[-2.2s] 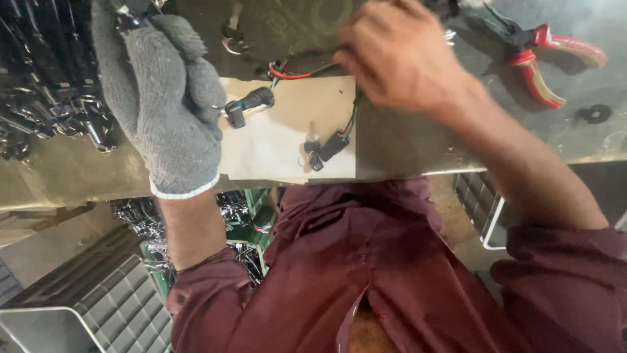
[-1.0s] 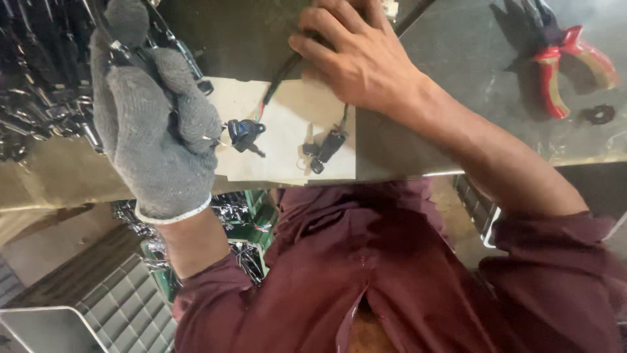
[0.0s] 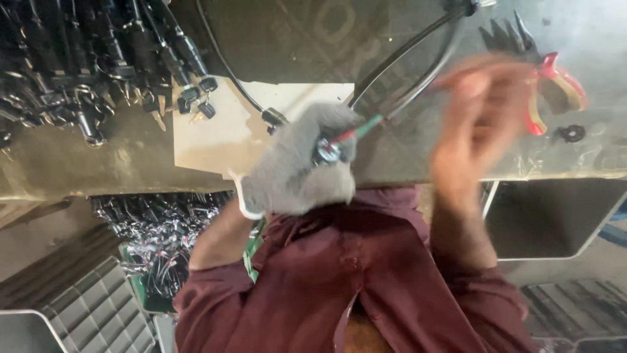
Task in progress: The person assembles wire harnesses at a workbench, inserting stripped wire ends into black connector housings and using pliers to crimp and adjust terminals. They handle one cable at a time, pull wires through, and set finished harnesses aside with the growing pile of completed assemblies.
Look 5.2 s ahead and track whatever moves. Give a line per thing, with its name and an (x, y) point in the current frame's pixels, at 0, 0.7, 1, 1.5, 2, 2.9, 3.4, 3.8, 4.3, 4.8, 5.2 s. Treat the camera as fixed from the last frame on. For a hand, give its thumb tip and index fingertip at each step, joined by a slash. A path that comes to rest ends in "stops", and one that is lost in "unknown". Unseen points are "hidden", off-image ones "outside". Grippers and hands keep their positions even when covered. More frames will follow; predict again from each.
red-handled needle-nose pliers: (539, 67) (539, 67) (539, 67) (539, 67) (539, 67) (539, 67) (539, 67) (539, 67) (539, 67) (539, 67) (530, 113)
black key-switch wire harness: (407, 100) (317, 213) (304, 185) (357, 204) (326, 44) (242, 135) (257, 94) (271, 132) (288, 107) (308, 65) (367, 77)
left hand: (351, 171)/(352, 136) (345, 150)/(362, 136) (237, 164)/(253, 141) (405, 246)/(404, 222) (302, 97)/(329, 93) (325, 153)/(289, 87) (332, 138)/(330, 107) (331, 167)/(345, 138) (327, 148)/(334, 149) (303, 120)/(315, 99) (355, 162)/(351, 122)
right hand: (470, 69)/(461, 67) (344, 224)/(318, 222) (297, 196)/(299, 171) (455, 234)/(424, 224) (426, 105)/(401, 53) (341, 153)/(337, 116) (344, 134)/(336, 137) (332, 157)/(309, 141) (316, 162)/(305, 121) (482, 90)/(559, 53) (502, 113)/(522, 81)

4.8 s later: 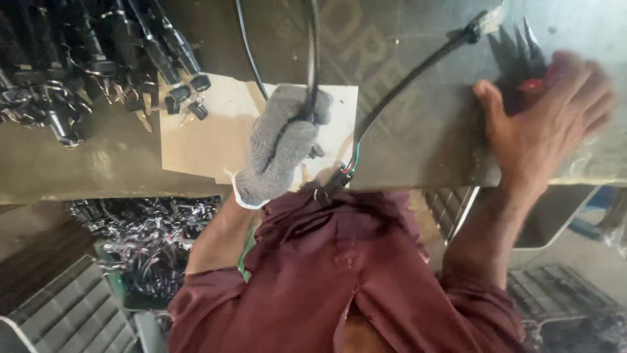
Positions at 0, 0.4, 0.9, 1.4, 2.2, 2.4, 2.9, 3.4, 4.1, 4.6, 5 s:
red-handled needle-nose pliers: (541, 78) (535, 127) (385, 134) (379, 140) (389, 154) (380, 151) (463, 98) (547, 87) stops
black key-switch wire harness: (312, 69) (375, 84) (403, 114) (379, 92) (421, 125) (432, 143) (268, 40) (271, 37) (144, 6) hidden hidden
black key-switch wire harness: (394, 90) (394, 90) (394, 90) (394, 90) (394, 90) (394, 90) (394, 90) (394, 90) (403, 120) (405, 149) (331, 190)
black key-switch wire harness: (250, 57) (250, 57) (250, 57) (250, 57) (250, 57) (250, 57) (225, 25) (252, 7) hidden hidden hidden
left hand: (305, 126)/(317, 103) (358, 170)/(355, 129) (364, 174)/(346, 99) (351, 164)/(326, 108) (356, 196)/(370, 135) (357, 199)/(371, 144) (281, 104)/(257, 73) (258, 94)/(254, 69) (340, 178)/(341, 131) (359, 166)/(364, 148) (218, 159)/(264, 151)
right hand: (481, 95)/(560, 62) (505, 122)/(525, 91) (360, 118)/(385, 118) (368, 139)/(378, 118) (356, 135)/(377, 128) (353, 141)/(377, 132) (450, 101)/(465, 90) (413, 109)/(434, 66) (415, 99)/(423, 94) (403, 156)/(379, 177) (315, 178)/(333, 175)

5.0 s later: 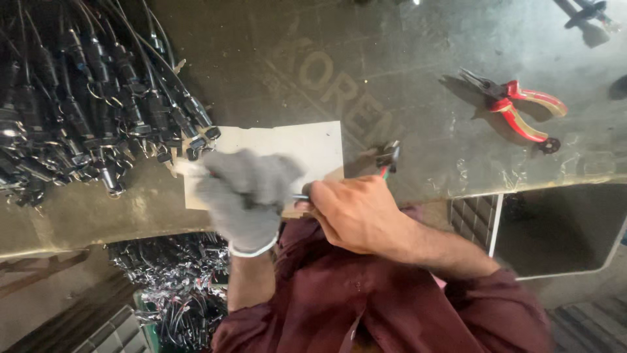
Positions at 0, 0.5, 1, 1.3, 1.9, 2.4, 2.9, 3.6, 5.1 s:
red-handled needle-nose pliers: (505, 97) (505, 97) (505, 97) (505, 97) (505, 97) (505, 97) (505, 97) (505, 97) (370, 172)
black key-switch wire harness: (304, 196) (392, 225) (334, 115) (259, 170) (257, 165) (262, 150) (284, 198) (293, 100) (356, 120)
left hand: (221, 186)/(260, 178) (405, 250)/(406, 242) (326, 160)/(333, 146) (333, 168)/(316, 149) (341, 184)/(333, 166) (340, 178)/(326, 150) (344, 221)/(340, 175) (309, 156)/(315, 137) (354, 199)/(322, 149)
right hand: (312, 202)/(328, 197) (535, 189)/(452, 227) (431, 111)/(388, 78) (343, 179)/(343, 148) (358, 185)/(348, 157) (347, 175)/(337, 173) (350, 216)/(336, 218) (437, 139)/(501, 92) (355, 179)/(369, 156)

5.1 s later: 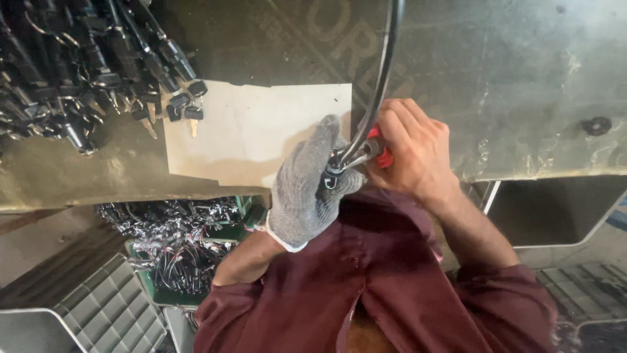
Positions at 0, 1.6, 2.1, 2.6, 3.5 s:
red-handled needle-nose pliers: (379, 147) (391, 102) (385, 112) stops
black key-switch wire harness: (379, 93) (144, 44) hidden hidden hidden
black key-switch wire harness: hidden hidden hidden (374, 1) (405, 63)
left hand: (358, 176)/(329, 119) (182, 78)/(85, 26) outside outside outside
right hand: (361, 152)/(380, 128) (379, 87)/(414, 33) unknown

